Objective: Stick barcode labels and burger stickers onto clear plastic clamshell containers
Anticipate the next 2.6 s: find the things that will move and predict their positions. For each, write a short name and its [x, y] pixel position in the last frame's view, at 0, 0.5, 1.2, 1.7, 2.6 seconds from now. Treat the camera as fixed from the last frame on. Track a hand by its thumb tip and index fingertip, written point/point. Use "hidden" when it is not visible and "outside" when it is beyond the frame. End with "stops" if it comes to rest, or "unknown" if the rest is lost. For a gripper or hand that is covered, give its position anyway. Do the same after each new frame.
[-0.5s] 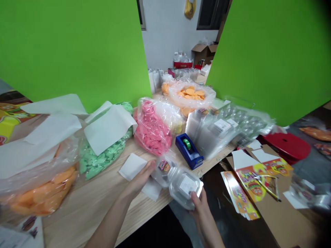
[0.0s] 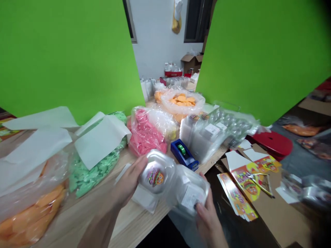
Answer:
short stack of labeled clear clamshells: [174, 186] [208, 111] [211, 112] hidden hidden
nearly empty white sticker backing sheet: [139, 192] [139, 192] [139, 192] [95, 219] outside
burger sticker: hidden hidden hidden [109, 207] outside
left hand: [148, 153]/[155, 153] [196, 99]/[196, 100] [109, 146]/[116, 143] outside outside
right hand: [203, 200]/[201, 173] [224, 123]/[226, 119] unknown

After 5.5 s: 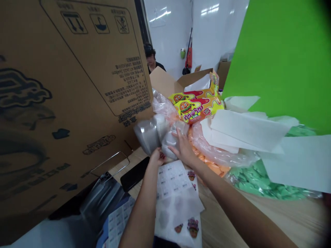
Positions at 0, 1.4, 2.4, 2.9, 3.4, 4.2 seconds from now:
stack of unlabeled clear clamshells: [173, 140] outside outside outside outside outside
right hand: [169, 144]/[170, 134] outside outside outside outside outside

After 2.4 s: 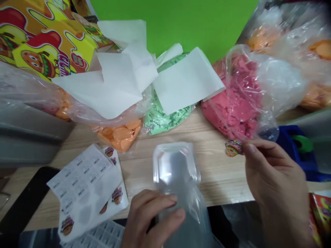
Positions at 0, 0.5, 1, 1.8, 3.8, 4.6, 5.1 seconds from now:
barcode label sheet: [85, 183] [85, 183] [85, 183] [85, 183] [84, 197] outside hidden
burger sticker: [234, 147] [184, 174] [184, 167] [174, 175] [222, 151] stops
clear plastic clamshell: hidden [180, 189] [180, 186] [177, 189] [228, 169] stops
left hand: [178, 229]/[179, 201] [175, 182]/[149, 145] [172, 180]/[174, 168] [171, 177]/[175, 165] [103, 238]/[105, 221] outside outside
right hand: [243, 145]/[249, 139] [185, 156]/[192, 122] [181, 152]/[184, 122] [188, 191]/[200, 153] outside/[112, 244] outside unknown

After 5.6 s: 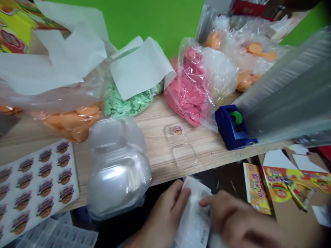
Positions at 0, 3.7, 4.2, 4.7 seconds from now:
barcode label sheet: [194, 215] hidden outside outside
left hand: [191, 192]/[192, 205] outside outside [88, 247]/outside

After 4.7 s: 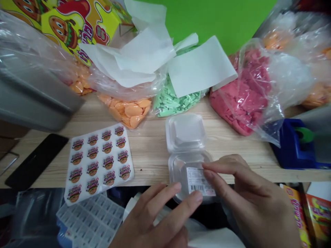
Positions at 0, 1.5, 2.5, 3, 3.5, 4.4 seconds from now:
barcode label sheet: [194, 233] [213, 224] outside [197, 245] [213, 221] [201, 208]
clear plastic clamshell: [189, 154] [221, 142] stops
white barcode label: [200, 181] [222, 152] stops
white barcode label: hidden hidden hidden hidden [217, 184] [198, 179]
left hand: [180, 226]/[178, 233] [172, 205]/[158, 237] outside [185, 238]/outside [181, 233]/[177, 236] [198, 225]/[191, 216]
right hand: [208, 177]/[203, 173] [237, 159]/[234, 145] [214, 238]/[205, 218] [216, 236]/[211, 225] [227, 177]/[229, 186] [203, 167]/[212, 179]

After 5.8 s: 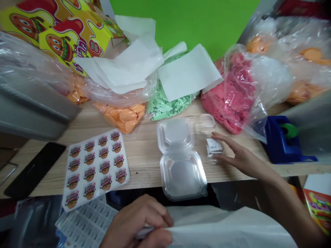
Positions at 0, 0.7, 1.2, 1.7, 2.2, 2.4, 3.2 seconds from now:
barcode label sheet: hidden [180, 245] outside [195, 236] [194, 221] [190, 212] [200, 222]
white barcode label: hidden hidden hidden [194, 176] [184, 177] [184, 177] [189, 156]
right hand: [216, 153]/[211, 135] [194, 239]/[185, 229] unknown

